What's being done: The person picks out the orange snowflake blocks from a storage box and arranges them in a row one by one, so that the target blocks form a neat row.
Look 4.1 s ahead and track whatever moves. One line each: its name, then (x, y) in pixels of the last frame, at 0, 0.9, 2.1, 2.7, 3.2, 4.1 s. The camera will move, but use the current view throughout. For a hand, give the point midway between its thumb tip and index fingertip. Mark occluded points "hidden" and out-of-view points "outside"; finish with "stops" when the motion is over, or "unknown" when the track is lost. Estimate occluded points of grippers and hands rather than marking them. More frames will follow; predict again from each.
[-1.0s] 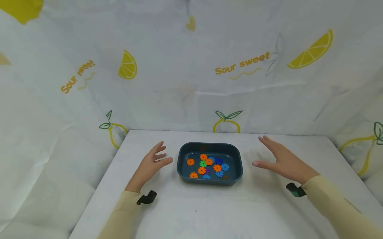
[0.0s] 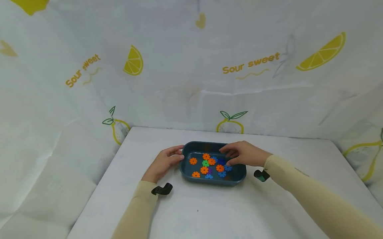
orange snowflake block: (220, 168) (220, 168) (220, 167) (230, 154) (251, 153) (258, 163)
right hand: (228, 159) (223, 167) (224, 169) (234, 157) (255, 155) (262, 164)

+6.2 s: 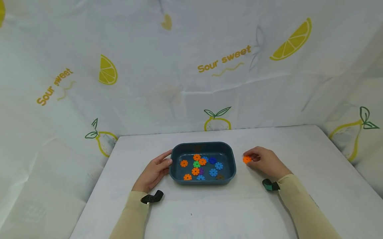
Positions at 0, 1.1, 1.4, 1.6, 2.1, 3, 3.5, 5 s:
orange snowflake block: (202, 161) (202, 161) (202, 161) (202, 161) (202, 161) (203, 156) (214, 151) (255, 159)
right hand: (251, 160) (207, 151) (203, 158) (203, 160) (205, 164) (206, 158) (218, 152) (261, 161)

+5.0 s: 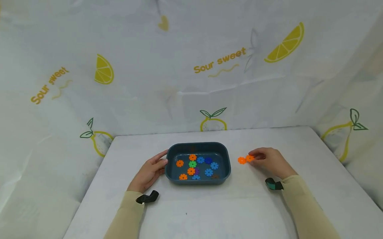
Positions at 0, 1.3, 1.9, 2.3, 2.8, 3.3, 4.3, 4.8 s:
right hand: (255, 160) (255, 160) (255, 160) (255, 160) (256, 160) (251, 154) (192, 167) (192, 171)

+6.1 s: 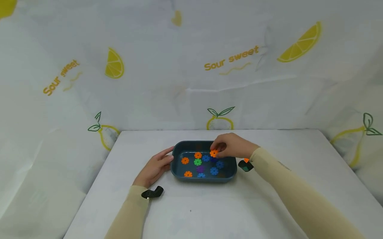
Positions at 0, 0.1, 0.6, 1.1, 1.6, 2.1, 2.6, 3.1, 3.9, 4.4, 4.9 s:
orange snowflake block: (214, 153) (218, 152) (245, 150) (263, 156) (266, 159) stops
right hand: (218, 155) (223, 153) (251, 152) (269, 158) (271, 161) (270, 161) (270, 162) (270, 162) (271, 161) (256, 148) (212, 147)

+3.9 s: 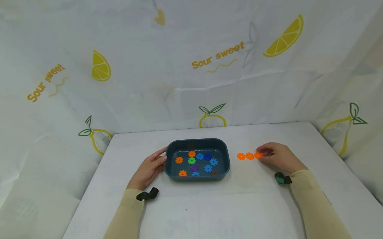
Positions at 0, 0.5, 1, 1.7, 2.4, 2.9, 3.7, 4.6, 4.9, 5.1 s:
orange snowflake block: (183, 173) (183, 173) (183, 173) (183, 173) (181, 174) (183, 165) (218, 148) (263, 152) (268, 153) (268, 153)
right hand: (263, 156) (248, 143) (204, 145) (185, 172) (184, 175) (186, 167) (222, 149) (266, 154) (271, 155) (272, 155)

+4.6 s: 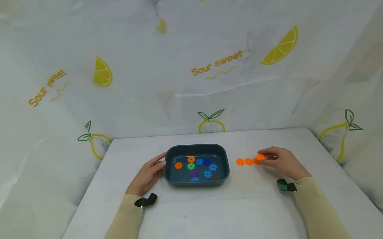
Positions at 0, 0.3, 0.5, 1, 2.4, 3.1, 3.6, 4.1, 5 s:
right hand: (263, 158) (268, 159) (269, 160) (269, 161) (269, 160) (270, 160) (270, 160) (259, 153) (195, 157)

